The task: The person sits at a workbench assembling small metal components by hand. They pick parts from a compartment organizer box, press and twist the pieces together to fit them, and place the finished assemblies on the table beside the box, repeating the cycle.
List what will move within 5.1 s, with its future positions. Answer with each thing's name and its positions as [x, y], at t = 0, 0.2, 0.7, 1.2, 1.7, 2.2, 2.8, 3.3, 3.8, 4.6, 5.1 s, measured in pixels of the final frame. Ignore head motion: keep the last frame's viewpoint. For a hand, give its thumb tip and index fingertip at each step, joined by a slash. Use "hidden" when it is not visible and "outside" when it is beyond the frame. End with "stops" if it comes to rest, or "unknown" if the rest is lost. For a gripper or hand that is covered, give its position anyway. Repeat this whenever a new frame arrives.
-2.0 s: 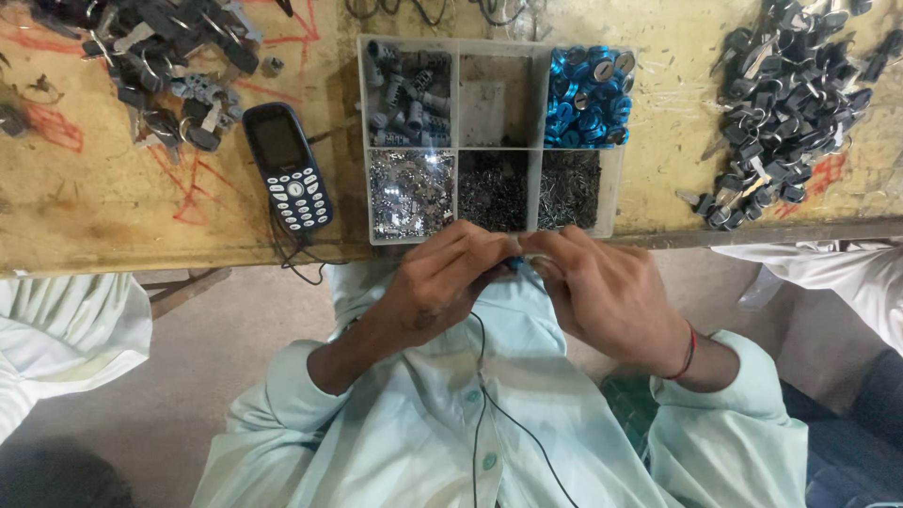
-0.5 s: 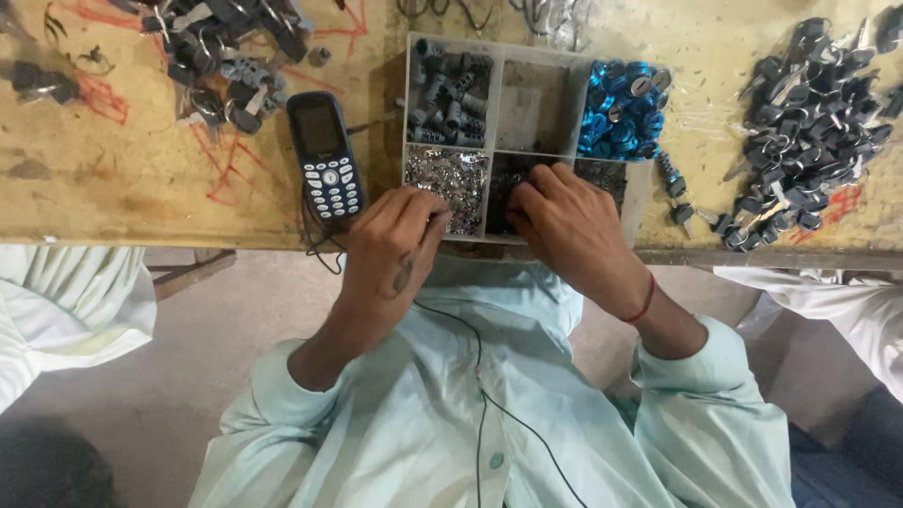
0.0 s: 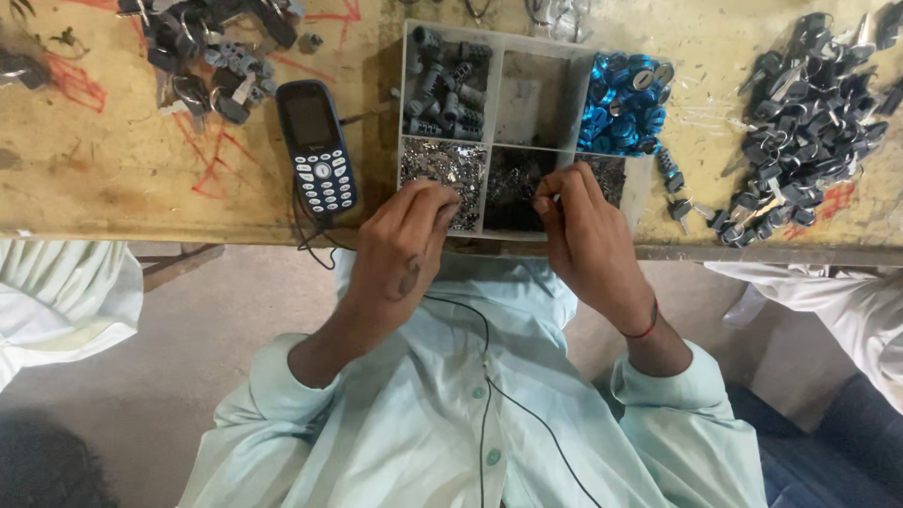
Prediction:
tiny metal lock part: hidden [471, 216] [527, 227] [543, 244] [552, 241] [547, 249] [536, 263] [515, 252] [538, 255] [517, 288] [505, 276]
left hand: [451, 214]/[451, 200] [459, 220]/[472, 202] [507, 229]/[520, 216] [526, 247]/[548, 229] [533, 246]/[545, 226] [532, 256]/[545, 236] [528, 269]/[525, 253] [512, 251]/[512, 236] [523, 256]/[532, 245] [508, 293]/[514, 287] [498, 279]/[501, 268]
right hand: [544, 203]/[548, 193] [544, 201]/[547, 193] [552, 229]/[545, 230] [553, 239]/[543, 240] [565, 239]/[546, 245] [559, 249]/[544, 250] [546, 265]/[557, 238] [603, 207]/[612, 198] [545, 258]/[555, 252] [534, 287]/[533, 289] [535, 205]/[517, 181]

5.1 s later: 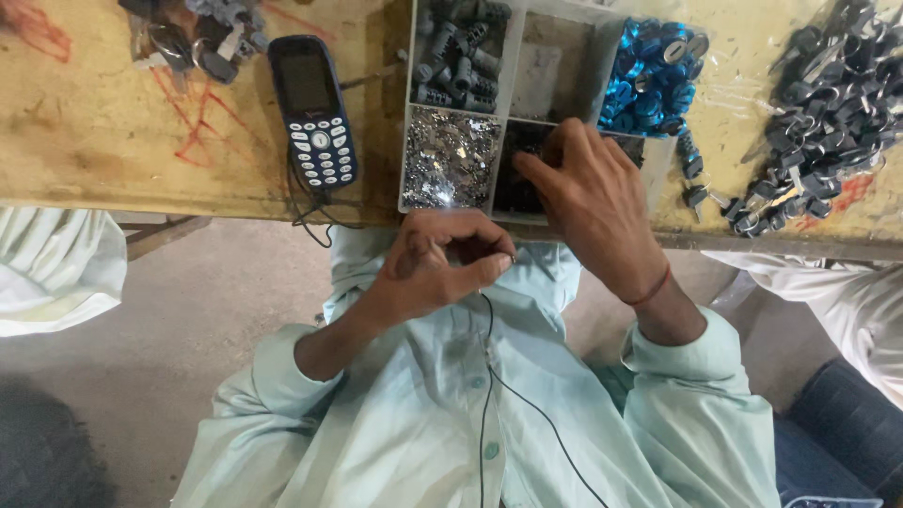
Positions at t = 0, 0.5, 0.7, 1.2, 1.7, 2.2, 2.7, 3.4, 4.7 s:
tiny metal lock part: [511, 260] [511, 253] [512, 248] [508, 248] [507, 255] [505, 246] [506, 245] [507, 244] [457, 253]
left hand: [504, 263]/[506, 252] [505, 257]/[506, 248] [503, 254]/[506, 244] [502, 249]/[502, 244] [498, 257]/[499, 251] [496, 251]/[499, 246] [500, 247]/[502, 241] [500, 248]/[502, 242] [451, 251]/[454, 246]
right hand: [545, 185]/[528, 158] [546, 182]/[531, 158] [536, 191]/[522, 169] [536, 184]/[526, 166] [563, 182]/[555, 160] [555, 188]/[534, 157] [558, 188]/[537, 158] [550, 187]/[535, 157] [513, 173]/[520, 164]

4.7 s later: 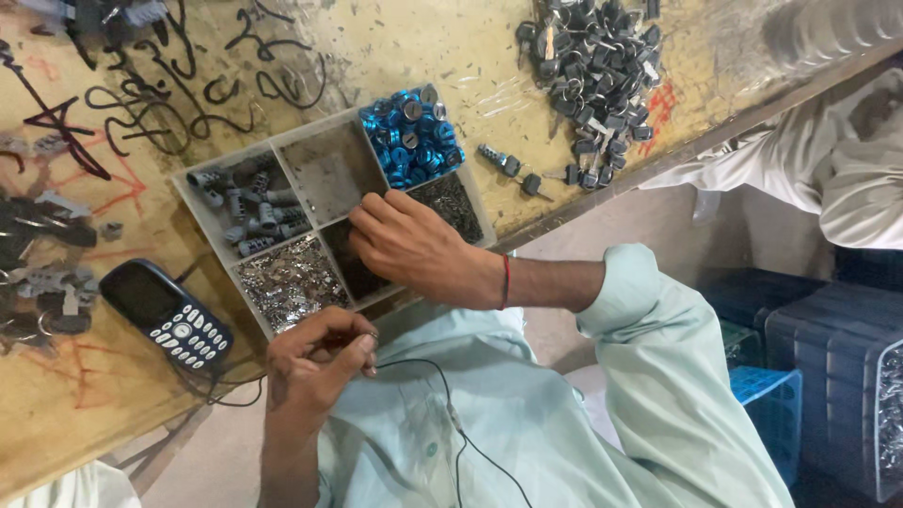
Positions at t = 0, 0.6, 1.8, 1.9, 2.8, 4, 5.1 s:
tiny metal lock part: [375, 340] [400, 317] [404, 314] [407, 304] [398, 318] [399, 337] [397, 300]
left hand: [368, 342]/[369, 336] [394, 325]/[397, 316] [401, 324]/[403, 315] [404, 314]/[407, 302] [399, 331]/[401, 317] [395, 344]/[400, 335] [391, 309]/[391, 301]
right hand: [380, 251]/[380, 242] [402, 231]/[382, 221] [403, 243]/[391, 228] [408, 239]/[383, 223] [400, 216]/[400, 206] [394, 236]/[389, 224] [483, 182]/[478, 182]

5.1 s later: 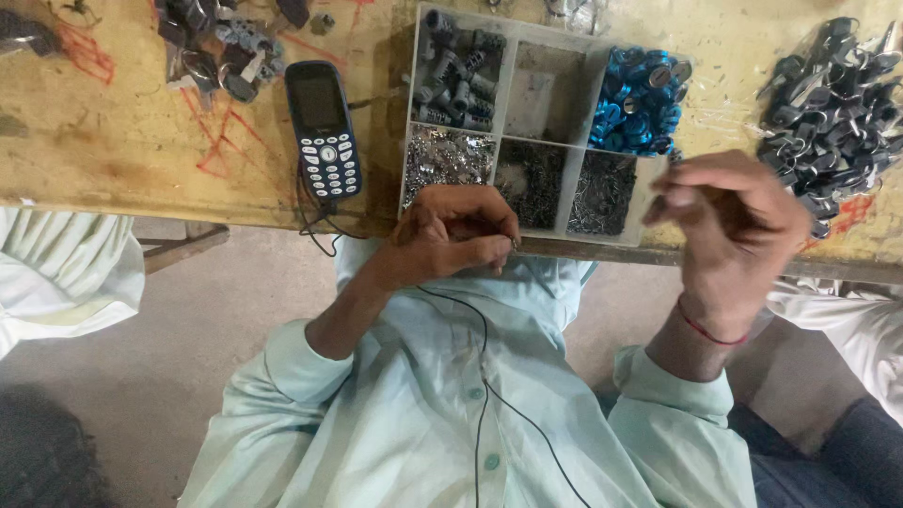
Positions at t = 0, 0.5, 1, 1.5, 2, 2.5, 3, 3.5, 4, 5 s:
tiny metal lock part: [514, 243] [510, 246] [506, 248] [504, 251] [504, 249] [473, 258] [427, 241] [412, 236] stops
left hand: [503, 248]/[506, 241] [501, 250]/[502, 244] [496, 252]/[499, 245] [490, 252]/[496, 245] [495, 250]/[498, 244] [466, 255]/[469, 249] [420, 237]/[425, 228] [407, 230]/[414, 223] stops
right hand: [677, 184]/[677, 180] outside/[865, 214] [891, 192]/[871, 172] [838, 335]/[853, 312] [730, 429]/[718, 414] [704, 464]/[692, 441] [684, 488]/[675, 459] [675, 482]/[666, 447] [683, 502]/[673, 460] outside/[677, 461]

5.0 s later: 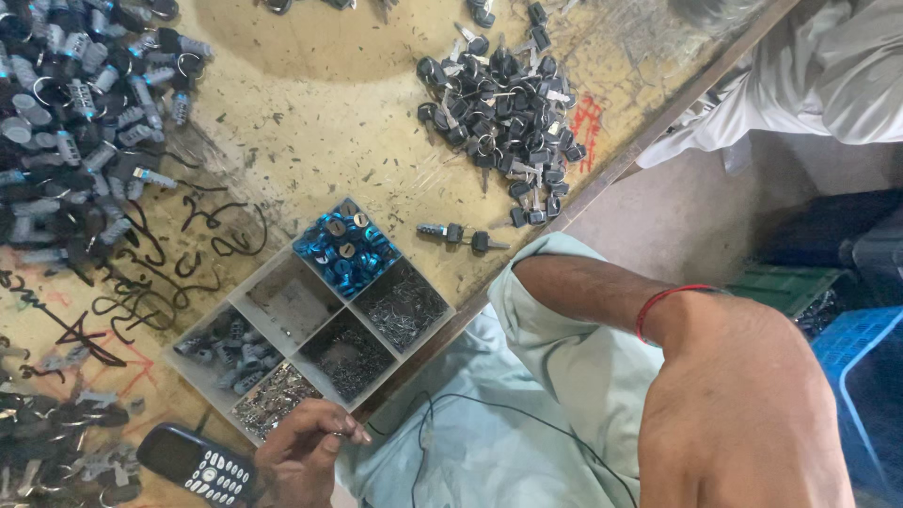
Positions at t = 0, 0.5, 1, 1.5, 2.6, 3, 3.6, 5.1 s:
tiny metal lock part: [343, 435] [344, 435] [345, 438] [343, 440] [378, 416] [377, 411] [369, 418] [338, 446]
left hand: [338, 435]/[339, 422] [339, 437]/[338, 426] [339, 440]/[339, 426] [340, 439]/[339, 429] [370, 423]/[369, 412] [372, 418]/[371, 410] [364, 424]/[364, 419] [330, 447]/[337, 436]
right hand: [696, 463]/[637, 436] [716, 464]/[653, 433] [719, 466]/[651, 435] [715, 476]/[645, 440] [741, 429]/[658, 423] [698, 405]/[625, 423] [737, 453]/[630, 458] outside

